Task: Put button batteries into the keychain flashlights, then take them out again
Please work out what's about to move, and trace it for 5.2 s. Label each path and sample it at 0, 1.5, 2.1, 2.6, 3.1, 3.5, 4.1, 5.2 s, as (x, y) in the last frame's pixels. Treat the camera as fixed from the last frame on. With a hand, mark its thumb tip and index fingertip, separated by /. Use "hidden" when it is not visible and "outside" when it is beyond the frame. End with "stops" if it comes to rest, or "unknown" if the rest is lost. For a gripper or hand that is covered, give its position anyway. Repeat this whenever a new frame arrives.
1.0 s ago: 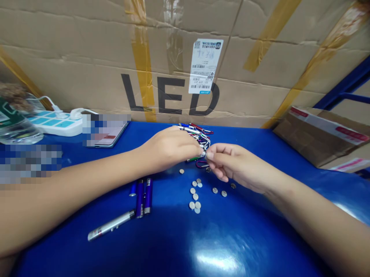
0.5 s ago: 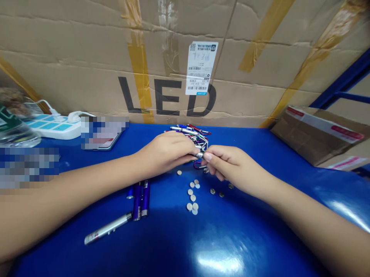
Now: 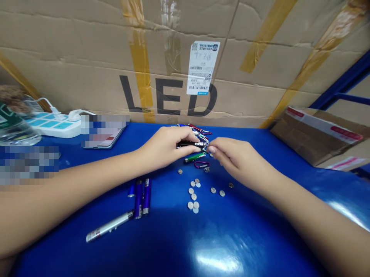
purple flashlight body: (146, 196) (146, 196) (165, 190) (190, 145) (195, 146) (196, 143) (195, 146) (196, 148)
black flashlight: (190, 144) (180, 161) stops
left hand: (198, 148)/(198, 146) (178, 163)/(179, 163) (155, 183)/(163, 187) (188, 157)/(192, 150) (199, 150)/(199, 142) (198, 148)/(205, 141) (201, 148)/(205, 143) (207, 149)/(199, 149)
right hand: (209, 149)/(209, 156) (206, 166)/(203, 170) (207, 165)/(205, 168) (208, 152)/(209, 154) (210, 149)/(211, 151) (209, 144)/(210, 149) (211, 148)/(209, 154) (211, 150)/(211, 157)

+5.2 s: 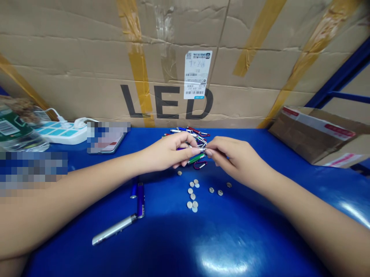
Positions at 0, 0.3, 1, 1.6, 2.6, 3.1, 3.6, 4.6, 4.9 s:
purple flashlight body: (193, 150) (196, 154) (195, 151) (197, 156) (199, 148) (197, 150) (169, 168) hidden hidden
black flashlight: (178, 163) (178, 163) (178, 163) (178, 163) (178, 163) (178, 163) (178, 163) (187, 152) (186, 140)
left hand: (203, 150)/(196, 150) (197, 156)/(194, 159) (197, 158)/(195, 153) (199, 162)/(195, 157) (201, 149)/(190, 158) (201, 145)/(190, 165) (179, 161)/(169, 159) (186, 152)/(183, 152) (192, 146)/(186, 145)
right hand: (207, 151)/(207, 158) (205, 150)/(211, 163) (208, 150)/(211, 165) (205, 151)/(210, 176) (206, 147)/(213, 158) (207, 151)/(208, 158) (209, 171)/(212, 175) (214, 152)/(214, 156) (213, 147)/(213, 149)

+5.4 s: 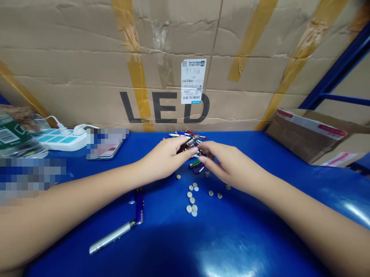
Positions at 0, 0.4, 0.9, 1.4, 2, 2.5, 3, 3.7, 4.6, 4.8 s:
purple flashlight body: hidden hidden hidden hidden (163, 172) (163, 172) (169, 172) (186, 156) (162, 128) (164, 142)
black flashlight: (187, 145) (189, 147) (190, 152) (195, 152) hidden hidden hidden hidden hidden hidden
left hand: (197, 148)/(196, 152) (200, 149)/(197, 159) (200, 153)/(193, 160) (199, 149)/(191, 163) (181, 142)/(182, 140) (159, 145)/(156, 147) (165, 178)/(166, 173) (189, 164)/(188, 160) (164, 133)/(166, 135) (170, 149)/(168, 148)
right hand: (200, 157)/(197, 155) (198, 159)/(201, 157) (209, 147)/(213, 150) (207, 149)/(211, 149) (202, 148)/(204, 151) (202, 151)/(201, 153) (201, 162)/(200, 165) (197, 184)/(193, 186) (214, 148)/(211, 146) (214, 147)/(212, 145)

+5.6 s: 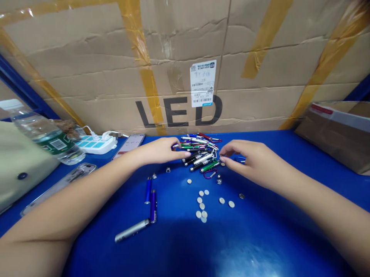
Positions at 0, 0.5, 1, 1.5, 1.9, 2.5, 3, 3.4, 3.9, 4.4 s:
purple flashlight body: (176, 147) (185, 152) (204, 154) (193, 150) (159, 168) (182, 145) (171, 151) (168, 148) (167, 147) (174, 156)
left hand: (191, 154)/(182, 151) (192, 159)/(186, 153) (211, 164)/(204, 163) (202, 160)/(196, 158) (168, 176)/(167, 174) (189, 147)/(186, 151) (182, 158)/(176, 158) (174, 152)/(171, 156) (174, 151)/(173, 154) (179, 160)/(180, 160)
right hand: (224, 158)/(221, 158) (227, 154)/(226, 154) (233, 159)/(230, 160) (236, 154)/(235, 156) (228, 166)/(226, 165) (225, 164)/(224, 162) (230, 161)/(227, 161) (230, 158)/(227, 157) (225, 162)/(224, 163) (239, 153)/(236, 154)

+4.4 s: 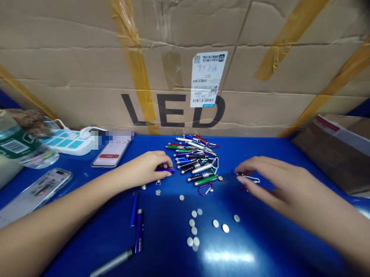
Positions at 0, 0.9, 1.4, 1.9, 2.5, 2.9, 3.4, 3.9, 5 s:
purple flashlight body: (139, 231) (139, 231) (139, 231) (139, 231) (139, 231) (139, 240) (159, 209) (172, 196) (172, 196)
silver flashlight body: (112, 263) (112, 263) (112, 263) (112, 263) (112, 263) (121, 259) (146, 239) (171, 220) (171, 220)
left hand: (171, 172)/(171, 170) (198, 156)/(205, 148) (191, 149)/(195, 136) unknown
right hand: (242, 180)/(237, 177) (250, 168)/(245, 166) (249, 169)/(246, 168) (245, 172)/(240, 169) (235, 185)/(230, 179) (229, 194)/(225, 188) (228, 193)/(223, 186) (229, 192)/(223, 186) (236, 185)/(229, 183)

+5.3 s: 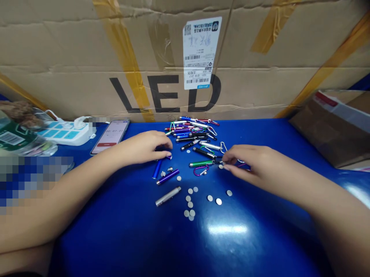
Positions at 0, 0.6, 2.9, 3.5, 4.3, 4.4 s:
silver flashlight body: (168, 196) (168, 196) (155, 184) (168, 195) (169, 184) (169, 184)
left hand: (172, 153)/(171, 151) (164, 155)/(168, 156) (148, 179)/(147, 182) (155, 195)/(151, 195) (168, 156)/(166, 155) (171, 154)/(168, 153)
right hand: (227, 166)/(224, 167) (224, 169)/(221, 171) (211, 179)/(208, 182) (224, 171)/(220, 175) (245, 157)/(241, 159) (243, 154)/(238, 154)

